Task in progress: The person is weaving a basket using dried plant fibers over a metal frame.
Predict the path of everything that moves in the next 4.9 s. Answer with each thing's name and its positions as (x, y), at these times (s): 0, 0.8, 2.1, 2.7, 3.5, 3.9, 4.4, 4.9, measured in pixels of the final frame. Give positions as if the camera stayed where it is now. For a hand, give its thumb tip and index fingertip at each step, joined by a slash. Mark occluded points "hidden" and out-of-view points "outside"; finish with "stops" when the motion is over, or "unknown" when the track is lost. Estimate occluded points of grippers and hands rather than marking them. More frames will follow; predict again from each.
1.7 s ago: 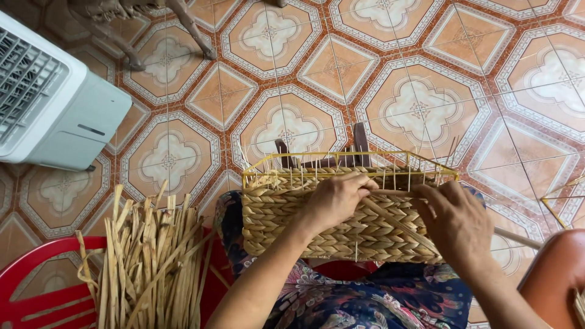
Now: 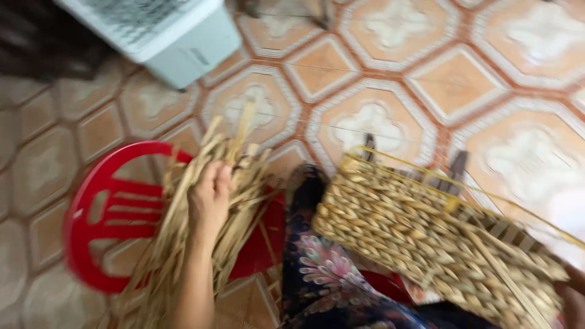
woven basket on yellow metal frame: (439, 242) (431, 224) (436, 221) (429, 219) (430, 222) (435, 220) (428, 221) (425, 219)
dried fiber strand: (238, 142) (516, 283) (553, 256) (582, 234) (551, 245) (555, 194) (567, 194) (518, 296)
left hand: (226, 169)/(227, 168) (462, 218)/(463, 205) (472, 227)/(473, 222) (468, 213)/(461, 211) (476, 208)/(475, 193) (486, 219)/(471, 218) (483, 212)/(487, 211) (487, 217)/(496, 218)
right hand: (543, 272)/(545, 245) outside (516, 242)/(523, 230) (490, 232)/(494, 216) (482, 259)/(508, 242) (521, 242)/(523, 232) (503, 236)/(503, 229) (516, 248)/(529, 244)

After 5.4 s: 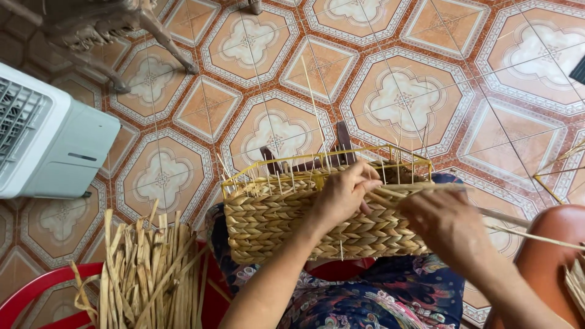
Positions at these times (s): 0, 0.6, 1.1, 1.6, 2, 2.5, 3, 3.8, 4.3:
dried fiber strand: (439, 218) (448, 232) (439, 265) (445, 251) (496, 179) (404, 154) (450, 253) (485, 148) (509, 161)
left hand: (371, 177)/(370, 174) (375, 180)/(375, 179) (388, 188)/(394, 185) (368, 175)/(369, 171) (404, 199)/(402, 196) (391, 181)/(391, 178) (401, 183)/(407, 181) (401, 189)/(399, 189) (402, 181)/(402, 184)
right hand: (403, 220)/(403, 207) (397, 187)/(394, 177) (427, 195)/(435, 184) (408, 231)/(423, 195) (426, 193)/(424, 180) (409, 191)/(404, 182) (426, 199)/(435, 189) (419, 182)/(413, 168) (433, 186)/(440, 172)

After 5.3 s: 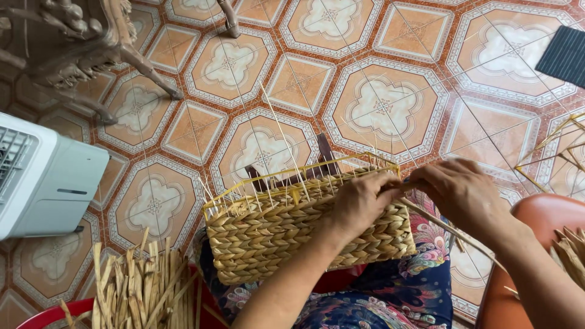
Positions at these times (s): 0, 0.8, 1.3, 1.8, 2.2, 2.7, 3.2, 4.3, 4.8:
woven basket on yellow metal frame: (308, 222) (307, 223) (309, 222) (309, 221) (308, 222) (306, 227) (307, 225) (337, 240) (321, 299)
dried fiber strand: (457, 234) (417, 218) (421, 213) (423, 211) (424, 214) (432, 234) hidden (301, 302) outside
left hand: (401, 196)/(399, 180) (395, 182)/(388, 188) (378, 176)/(384, 177) (320, 189)/(329, 184) (372, 203)/(378, 199) (385, 192)/(394, 186) (408, 180)/(400, 179) (239, 269)/(241, 258) (267, 300)/(253, 294)
right hand: (415, 186)/(413, 175) (412, 180)/(404, 173) (413, 176)/(412, 173) (423, 175)/(417, 176) (440, 167)/(432, 171) (482, 177)/(462, 180) (410, 172)/(404, 167) (431, 264)/(418, 239) (425, 294)/(427, 280)

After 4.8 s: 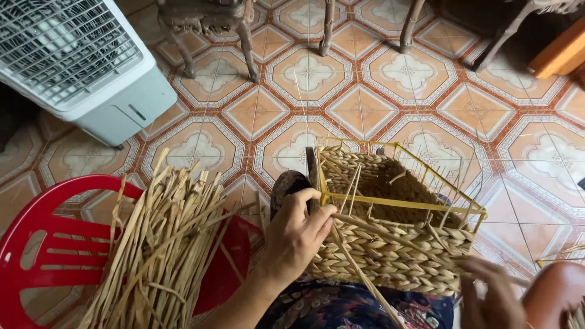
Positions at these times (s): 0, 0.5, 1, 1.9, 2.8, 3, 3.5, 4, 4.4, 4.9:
woven basket on yellow metal frame: (393, 224) (383, 217) (384, 209) (375, 203) (386, 208) (381, 208) (390, 213) (395, 211) (393, 212) (391, 213)
dried fiber strand: (364, 277) (351, 266) (363, 265) (352, 255) (352, 255) (352, 255) (367, 269) (361, 270) (359, 271) hidden
long dried fiber strand: hidden hidden hidden (130, 221) (215, 181) (373, 239) (389, 221) (449, 250) (447, 250) (445, 246)
left hand: (333, 218)/(329, 206) (321, 208)/(320, 200) (344, 210)/(344, 202) (142, 222)/(138, 220) (192, 220)/(207, 222) (299, 265)/(303, 270) (334, 209)/(330, 192) (330, 213)/(323, 211) (332, 224)/(326, 220) (332, 200)/(329, 194)
right hand: (460, 270)/(466, 258) (346, 211)/(347, 200) (372, 223)/(380, 210) (383, 233)/(382, 225) (388, 237)/(386, 216) (416, 248)/(412, 208) (469, 269)/(470, 248) (357, 219)/(359, 205) (345, 216)/(348, 203) (340, 236)/(340, 221)

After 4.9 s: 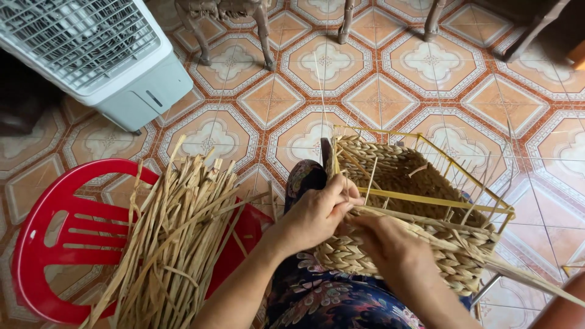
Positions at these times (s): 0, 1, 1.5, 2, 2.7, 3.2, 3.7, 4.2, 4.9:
long dried fiber strand: (471, 253) (491, 263) (486, 260) (508, 187) (344, 134) (352, 196) (430, 198) (462, 178) (377, 194)
left hand: (349, 200)/(346, 193) (364, 210)/(370, 208) (369, 207)/(366, 188) (374, 226)/(369, 216) (369, 222)/(369, 213) (376, 215)/(370, 204) (370, 207)/(367, 199) (378, 215)/(372, 204) (341, 177)/(356, 191)
right hand: (357, 237)/(358, 221) (392, 224)/(399, 203) (375, 252)/(384, 236) (425, 205)/(432, 194) (401, 175)/(389, 170) (413, 190)/(409, 194) (444, 168)/(445, 174) (414, 200)/(407, 198) (396, 237)/(404, 230)

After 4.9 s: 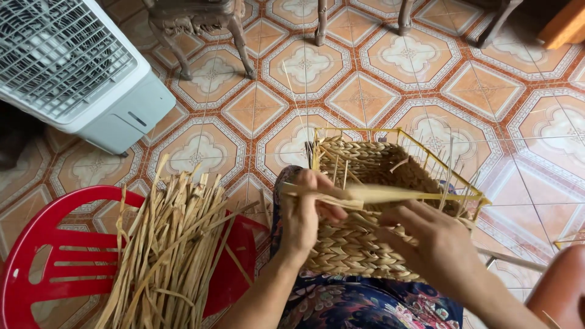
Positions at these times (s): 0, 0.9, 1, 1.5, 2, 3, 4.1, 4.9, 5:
long dried fiber strand: (356, 194) (186, 226) (187, 219) (188, 226) (299, 287) (382, 274) stops
left hand: (317, 181)/(335, 192) (316, 192)/(333, 197) (315, 191)/(332, 197) (313, 194)/(333, 198) (341, 235)/(355, 232) (342, 209)/(345, 203) (351, 214)/(343, 197) (330, 214)/(328, 210) (330, 224)/(327, 223)
right hand: (379, 234)/(387, 227) (371, 217)/(380, 206) (370, 217)/(381, 205) (378, 217)/(380, 202) (369, 202)/(375, 193) (360, 200)/(346, 188) (346, 174)/(354, 196) (355, 215)/(358, 203) (357, 215)/(361, 204)

